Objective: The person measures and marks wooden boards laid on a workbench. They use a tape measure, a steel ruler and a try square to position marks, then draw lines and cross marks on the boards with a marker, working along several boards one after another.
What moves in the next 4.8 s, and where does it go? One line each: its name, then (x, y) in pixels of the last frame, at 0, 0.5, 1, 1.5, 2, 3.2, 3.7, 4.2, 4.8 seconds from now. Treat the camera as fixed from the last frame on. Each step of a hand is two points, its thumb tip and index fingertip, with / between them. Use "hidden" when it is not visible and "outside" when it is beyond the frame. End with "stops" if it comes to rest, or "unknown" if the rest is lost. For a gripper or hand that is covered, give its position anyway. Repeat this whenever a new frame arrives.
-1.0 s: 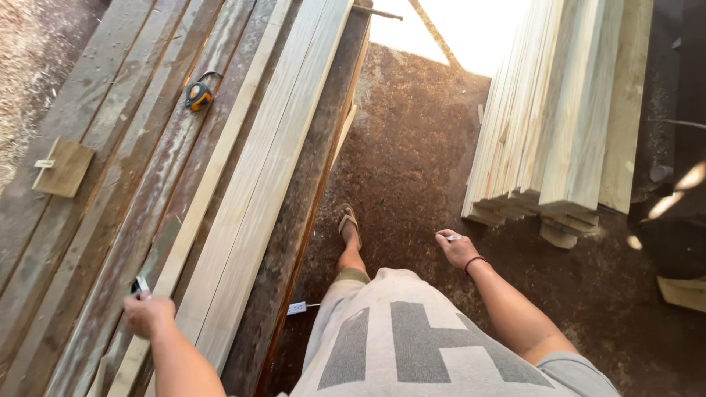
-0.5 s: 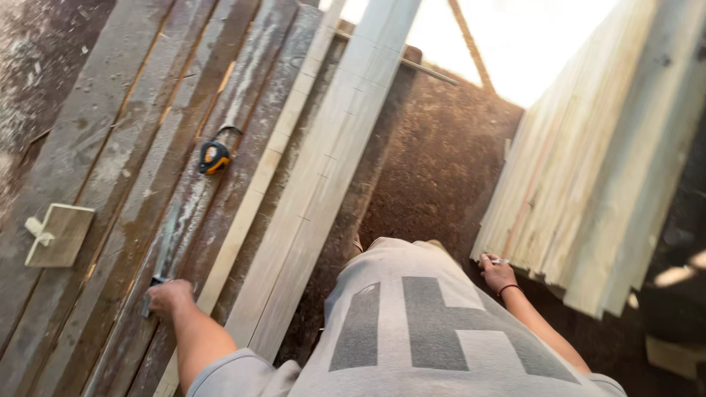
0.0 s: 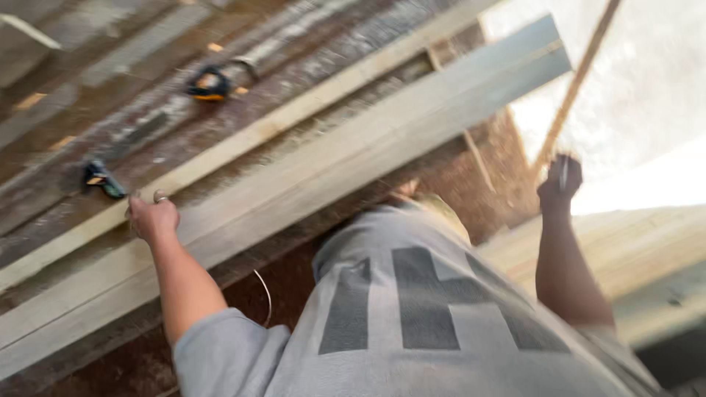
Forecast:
try square with black handle: (124, 154) (124, 154) (124, 154) (124, 154) (124, 154) (124, 154) (124, 154) (113, 162) (272, 142)
long pale wooden board: (298, 198) (277, 214) (304, 197) (297, 214) (316, 220) (283, 235) stops
long pale wooden board: (287, 171) (287, 171) (287, 171) (287, 171) (287, 171) (317, 147) (277, 165) (294, 159) (294, 159)
white marker pen: (564, 173) (567, 103) (570, 32) (580, 63) (581, 69) (558, 5) hidden hidden (581, 179)
left hand: (161, 191)/(132, 191) (229, 248)/(244, 242) (227, 254)/(236, 251) (228, 244)/(236, 257) (237, 246)/(240, 267) (271, 210)/(265, 163) (269, 183)/(259, 157) (116, 187)/(92, 191) (233, 169)/(234, 157)
right hand: (556, 149)/(552, 151) (547, 12)/(524, 21) (554, 11)/(535, 30) (572, 46)/(564, 40) (571, 53)/(566, 48) (527, 21)/(556, 35) unknown

